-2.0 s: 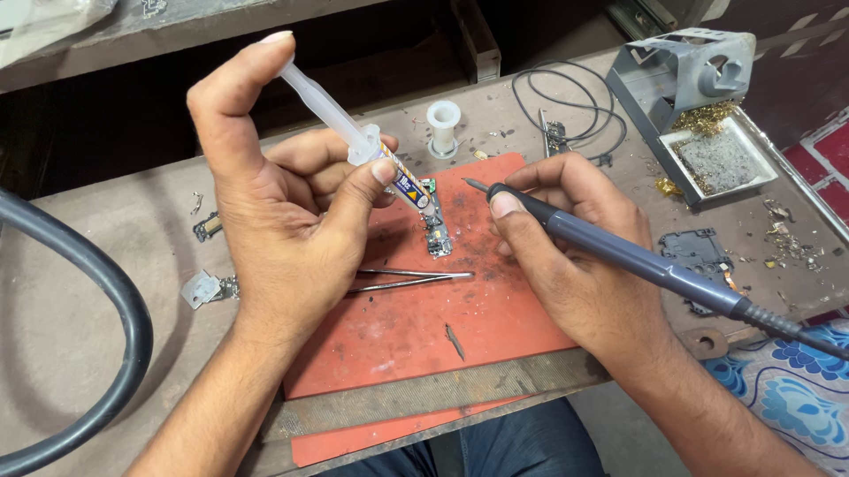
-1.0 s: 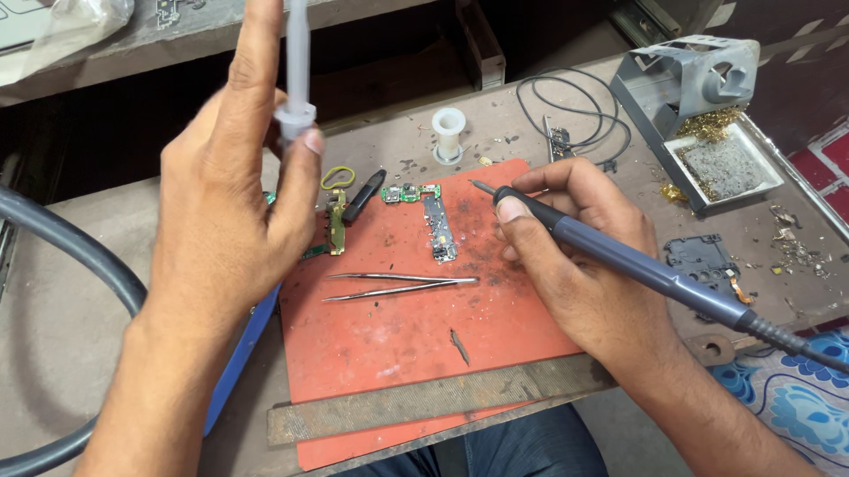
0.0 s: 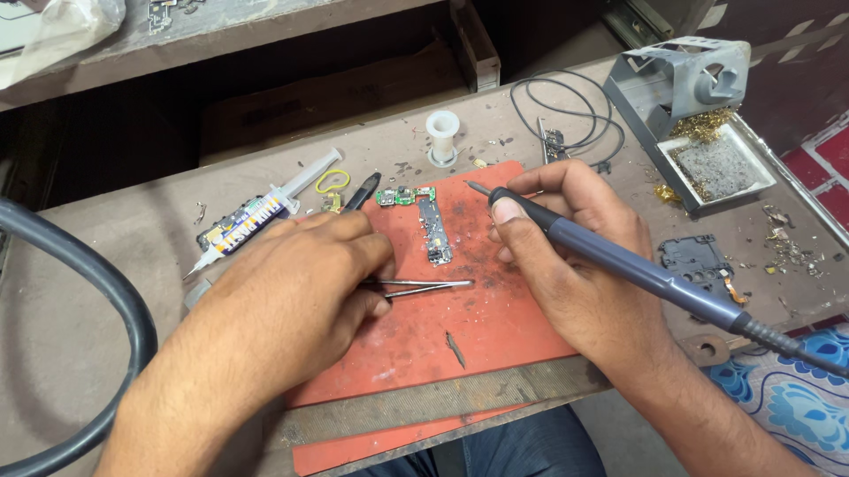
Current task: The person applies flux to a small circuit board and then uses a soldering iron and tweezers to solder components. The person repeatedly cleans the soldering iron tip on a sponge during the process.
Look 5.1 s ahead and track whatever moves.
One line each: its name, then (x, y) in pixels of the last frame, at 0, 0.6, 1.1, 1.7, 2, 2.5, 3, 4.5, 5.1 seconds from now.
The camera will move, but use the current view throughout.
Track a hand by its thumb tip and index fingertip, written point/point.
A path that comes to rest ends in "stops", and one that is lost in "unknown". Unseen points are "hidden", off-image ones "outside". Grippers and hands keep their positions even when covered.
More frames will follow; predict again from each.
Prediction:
blue-grey soldering iron: (624, 264) (623, 266) (626, 268) (625, 268) (625, 268) (623, 270) (622, 270) (576, 294) (616, 283)
black tweezers with silver end: (405, 286) (379, 191) (383, 156) (361, 170) (361, 181) (366, 181) (383, 172) stops
left hand: (380, 304)/(372, 277) (377, 214)/(380, 182) (404, 189)/(405, 169) (386, 200)/(386, 177) (383, 213)/(387, 195) (383, 213)/(388, 200) (403, 204)/(401, 195) (410, 196)/(402, 189) (411, 198)/(407, 192)
right hand: (504, 208)/(513, 203) (505, 209)/(513, 199) (507, 212)/(514, 204) (506, 213)/(517, 204) (506, 213)/(513, 202) (504, 215)/(512, 206) (501, 217)/(509, 208) (482, 238)/(472, 205) (514, 209)/(496, 181)

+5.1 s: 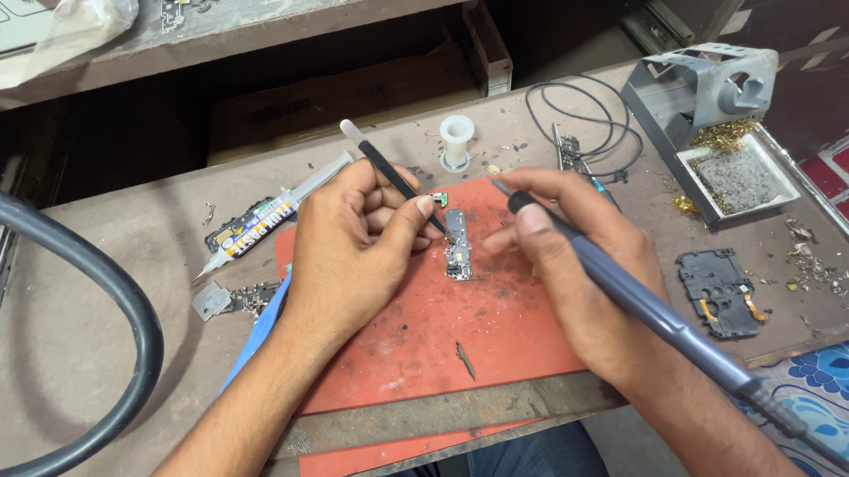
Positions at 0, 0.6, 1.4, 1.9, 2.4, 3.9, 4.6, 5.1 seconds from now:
blue-grey soldering iron: (631, 293) (650, 272) (645, 264) stops
right hand: (528, 215)/(509, 185) (512, 253)/(510, 233) (506, 257)/(505, 247) stops

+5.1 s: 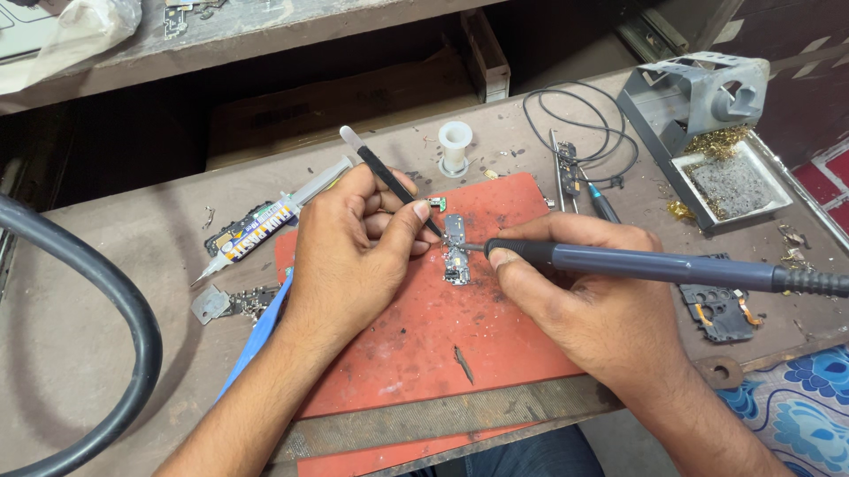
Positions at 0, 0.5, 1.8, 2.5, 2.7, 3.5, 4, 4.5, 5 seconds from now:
blue-grey soldering iron: (639, 265) (642, 264) (639, 263) (639, 266) (646, 262) (697, 266) outside outside outside
black tweezers with silver end: (394, 183) (394, 184) (394, 184) (395, 185) (393, 184) (359, 165) (601, 93) (733, 54) (769, 64)
left hand: (419, 206)/(415, 198) (418, 206)/(413, 195) (419, 206)/(414, 198) (419, 207)/(414, 197) (418, 206)/(414, 196) (393, 189)/(385, 167) (607, 128)/(599, 115) (703, 91)/(704, 66) (718, 96)/(731, 73)
right hand: (503, 261)/(503, 253) (503, 257)/(506, 250) (502, 259)/(503, 252) (501, 262)/(503, 255) (503, 256)/(506, 249) (547, 237)/(544, 209) (837, 166)/(817, 156) (784, 136)/(780, 129) (793, 128)/(802, 111)

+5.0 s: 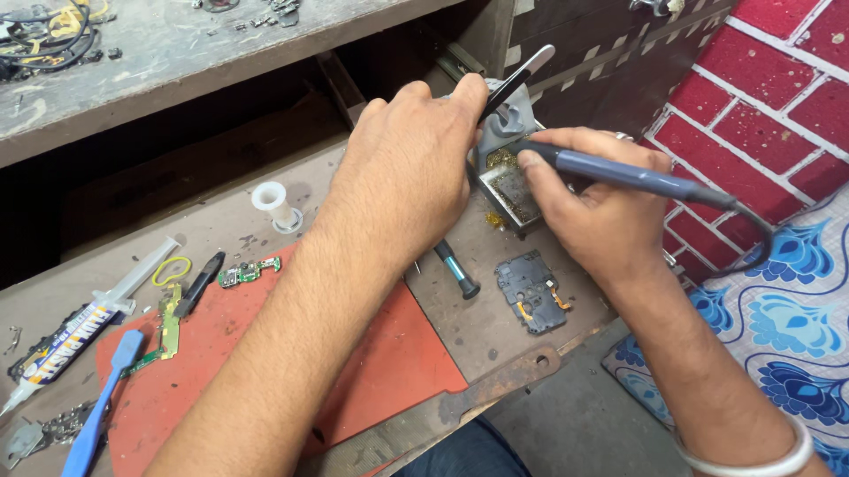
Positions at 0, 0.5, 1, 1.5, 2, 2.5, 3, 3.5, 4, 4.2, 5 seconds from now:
blue-grey soldering iron: (617, 172) (638, 161) (618, 170) (627, 170) (611, 160) (605, 167) (618, 161) (644, 164) (622, 172) (667, 155) (601, 193)
black tweezers with silver end: (488, 106) (494, 103) (490, 93) (480, 94) (469, 93) (478, 98) (483, 95) (485, 98) (485, 101) (484, 101) (246, 150)
left hand: (462, 135)/(464, 116) (470, 132)/(468, 110) (473, 127)/(462, 104) (462, 123)/(456, 109) (456, 121)/(444, 106) (463, 125)/(454, 108) (469, 125)/(459, 106) (472, 129)/(462, 106) (470, 130)/(460, 108) (465, 131)/(458, 114) (276, 178)/(274, 172)
right hand: (529, 152)/(533, 137) (537, 149)/(540, 141) (536, 158)/(540, 143) (537, 145)/(544, 136) (519, 150)/(522, 145) (527, 149)/(533, 138) (527, 153)/(528, 143) (547, 147)/(543, 144) (538, 149)/(541, 140) (559, 135)/(558, 141) (554, 179)/(529, 171)

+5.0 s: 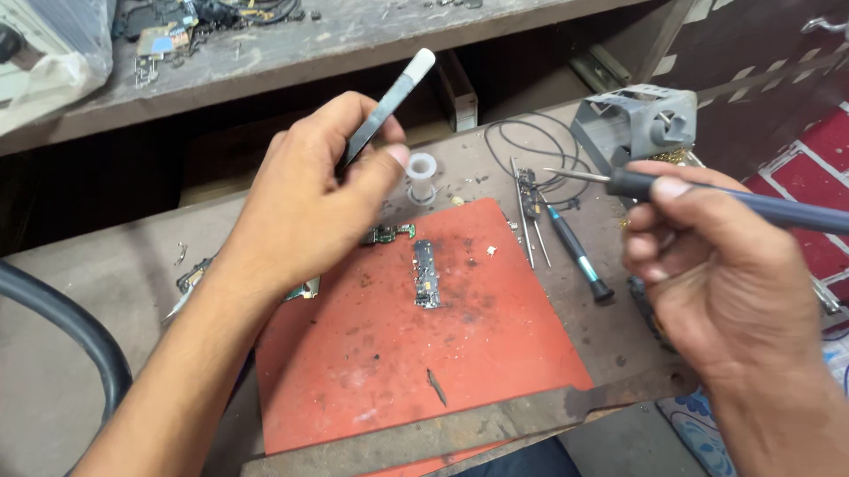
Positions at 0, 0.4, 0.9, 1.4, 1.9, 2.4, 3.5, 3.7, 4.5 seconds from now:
blue-grey soldering iron: (730, 204) (637, 219) (630, 221) (631, 227) stops
black tweezers with silver end: (371, 125) (367, 154) (369, 189) (376, 199) (380, 202) (374, 202) (377, 204) (377, 204) (370, 196)
white plastic solder wire spool: (421, 178) (386, 178) (393, 197) (403, 208) (405, 212) (402, 211) (404, 211) (405, 211) (398, 197)
left hand: (396, 155)/(390, 150) (396, 190)/(386, 137) (402, 191)/(412, 162) (405, 205)/(413, 174) (405, 213)/(415, 179) (402, 209)/(409, 178) (404, 211)/(416, 177) (404, 210)/(415, 178) (385, 201)/(400, 168)
right hand: (677, 185)/(646, 175) (542, 210)/(530, 197) (544, 210)/(534, 205) (543, 216)/(534, 214) stops

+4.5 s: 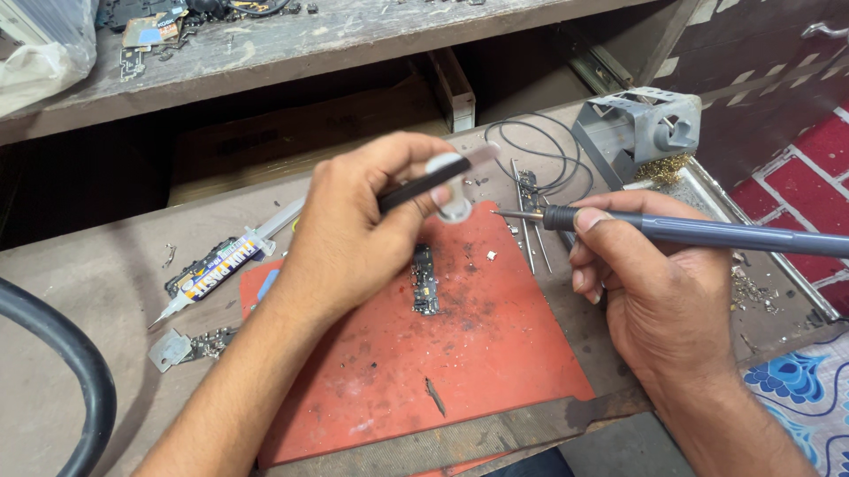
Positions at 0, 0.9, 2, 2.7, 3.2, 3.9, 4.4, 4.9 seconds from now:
blue-grey soldering iron: (687, 232) (687, 238) (616, 273) (604, 283) (603, 289) (596, 300) stops
black tweezers with silver end: (419, 186) (322, 102) (361, 225) (376, 217) (382, 219) (388, 214) (396, 211) (396, 208)
white plastic solder wire spool: (450, 187) (416, 174) stops
left hand: (435, 191)/(451, 158) (345, 132)/(361, 127) (384, 254)/(382, 241) (397, 248)/(392, 241) (401, 247)/(395, 244) (407, 240)/(372, 262) (411, 238)/(391, 247) (411, 237)/(397, 235)
right hand: (592, 218)/(581, 213) (586, 221)/(576, 210) (500, 276)/(494, 263) (492, 283)/(485, 262) (489, 291)/(481, 265) (486, 304)/(481, 276) (487, 311)/(477, 282) (482, 309)/(472, 280)

